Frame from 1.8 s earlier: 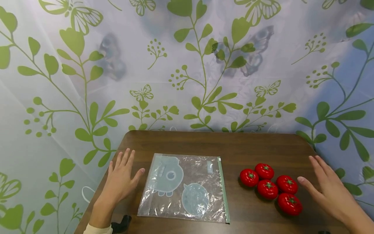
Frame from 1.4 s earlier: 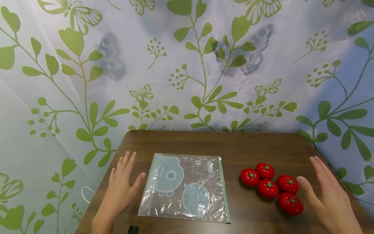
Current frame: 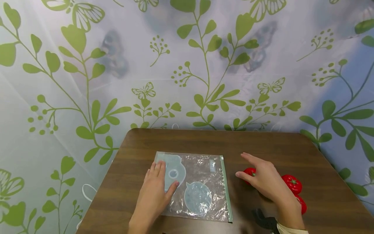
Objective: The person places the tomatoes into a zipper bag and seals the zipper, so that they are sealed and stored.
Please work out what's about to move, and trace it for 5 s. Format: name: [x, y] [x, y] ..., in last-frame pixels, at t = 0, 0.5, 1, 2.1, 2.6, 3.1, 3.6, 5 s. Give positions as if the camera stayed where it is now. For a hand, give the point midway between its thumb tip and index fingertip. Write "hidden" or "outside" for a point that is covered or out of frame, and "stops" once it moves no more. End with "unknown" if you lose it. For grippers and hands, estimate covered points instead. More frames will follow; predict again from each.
clear zipper bag with blue print: [186, 185] [186, 185] [187, 184] [186, 184] [186, 184] [187, 187] [186, 186] [179, 178]
left hand: [173, 174] [181, 183] [186, 190] [180, 189] [181, 190] [182, 191] [182, 192] [183, 179]
right hand: [242, 165] [234, 164] [231, 166] [228, 173] [227, 178] [224, 175] [221, 172] [215, 169]

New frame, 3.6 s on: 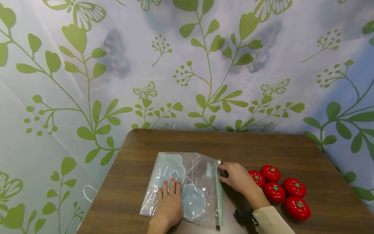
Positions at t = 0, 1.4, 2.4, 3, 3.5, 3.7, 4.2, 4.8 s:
clear zipper bag with blue print: [185, 186] [179, 178] stops
left hand: [181, 192] [182, 179] [214, 193] [222, 191] [216, 193] [214, 194] [211, 196] [208, 187]

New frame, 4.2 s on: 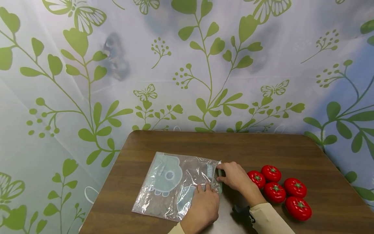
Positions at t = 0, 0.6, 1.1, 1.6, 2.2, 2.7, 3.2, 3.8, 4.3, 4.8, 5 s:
left hand: [216, 202] [213, 193] [212, 191] stops
right hand: [220, 176] [220, 175] [219, 174] [221, 174] [239, 180] [259, 186] [281, 191] [310, 201] [322, 209] [320, 209] [317, 209]

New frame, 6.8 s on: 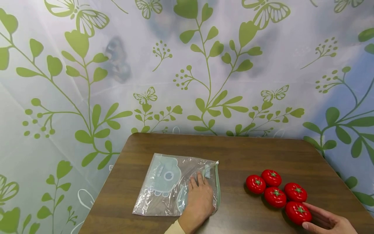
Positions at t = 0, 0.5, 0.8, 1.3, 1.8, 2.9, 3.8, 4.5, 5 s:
red tomato: [298, 213] [300, 215] [302, 215] [297, 213] [291, 209] [266, 193] [246, 181] [229, 184] [218, 184]
right hand: [307, 215] [309, 216] [310, 216] [306, 212] [300, 207] [275, 192] [253, 181] [235, 183] [224, 183]

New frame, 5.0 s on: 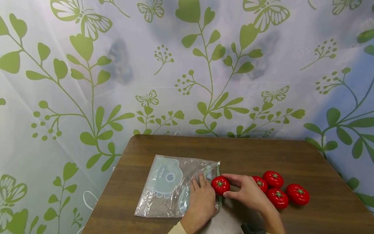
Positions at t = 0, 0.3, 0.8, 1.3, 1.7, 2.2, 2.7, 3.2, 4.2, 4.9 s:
red tomato: [220, 185] [217, 187] [214, 186] [213, 186] [211, 184] [202, 184] [193, 184] stops
left hand: [214, 194] [213, 194] [214, 191] [213, 190] [212, 190] [210, 184] [209, 181] [211, 184] [211, 186] [212, 187]
right hand: [225, 185] [222, 186] [217, 187] [217, 187] [213, 187] [210, 185] [206, 186] [214, 185] [263, 182] [295, 190]

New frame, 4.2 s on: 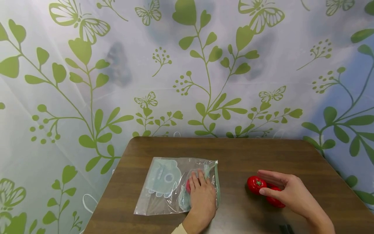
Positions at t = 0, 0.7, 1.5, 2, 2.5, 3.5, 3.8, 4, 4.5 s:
right hand: [262, 181] [293, 189] [318, 198] [322, 197] [317, 194] [304, 193] [306, 192] stops

